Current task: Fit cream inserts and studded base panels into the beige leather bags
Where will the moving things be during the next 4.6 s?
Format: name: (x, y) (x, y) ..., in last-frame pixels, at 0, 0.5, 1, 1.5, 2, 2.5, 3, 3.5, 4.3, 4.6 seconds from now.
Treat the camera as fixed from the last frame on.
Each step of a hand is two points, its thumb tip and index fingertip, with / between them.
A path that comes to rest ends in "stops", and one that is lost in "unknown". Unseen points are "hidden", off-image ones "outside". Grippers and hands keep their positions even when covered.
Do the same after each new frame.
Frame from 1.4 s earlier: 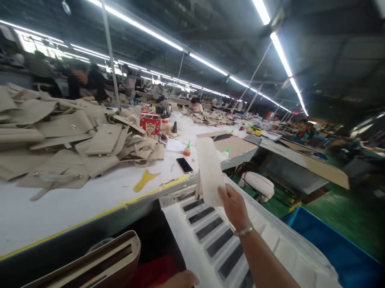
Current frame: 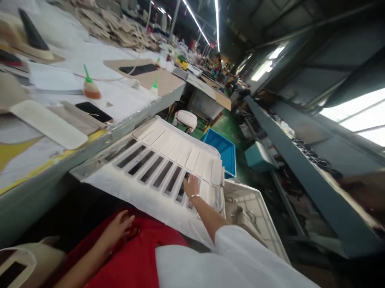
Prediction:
beige leather bag with handle: (27, 264) (27, 264) (27, 264) (27, 264) (27, 264) hidden outside outside outside outside
cream insert with beige lining: (204, 194) (204, 199) (205, 195) (231, 171) (88, 194) hidden hidden outside outside outside
right hand: (185, 179)/(187, 176) (203, 194)/(204, 196) (205, 190)/(206, 193) (235, 168)/(229, 168) (125, 167)/(111, 155) outside outside outside outside (22, 251)/(11, 255)

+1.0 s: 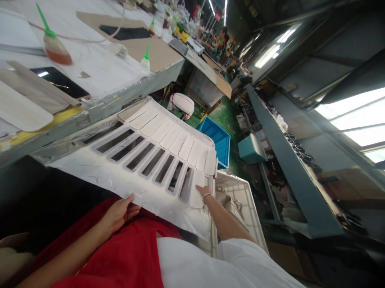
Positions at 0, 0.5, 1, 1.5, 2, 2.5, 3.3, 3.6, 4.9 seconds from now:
beige leather bag with handle: (13, 258) (13, 258) (13, 258) hidden hidden hidden hidden hidden outside
cream insert with beige lining: (197, 189) (229, 167) outside hidden hidden hidden hidden hidden hidden
left hand: (136, 196)/(133, 200) (142, 196)/(138, 204) outside unknown
right hand: (198, 184)/(199, 186) (234, 164)/(226, 163) (83, 168)/(68, 146) unknown

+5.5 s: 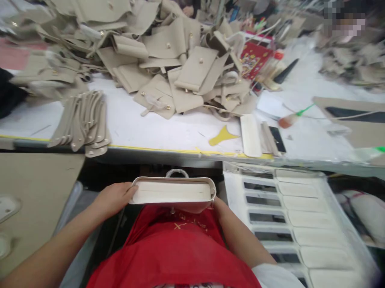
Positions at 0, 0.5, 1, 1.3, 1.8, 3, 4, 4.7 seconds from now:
left hand: (139, 186)/(136, 194) (140, 188)/(138, 191) (135, 181)/(137, 196) (136, 188)/(131, 199) (135, 184)/(134, 196) (197, 209)/(206, 200) (174, 201)/(179, 186) (151, 188)/(153, 177)
right hand: (200, 184)/(201, 195) (216, 192)/(218, 200) (208, 191)/(214, 203) (212, 193)/(216, 204) (213, 193)/(216, 202) (213, 195)/(215, 201) (205, 195)/(214, 197) (209, 194)/(212, 188)

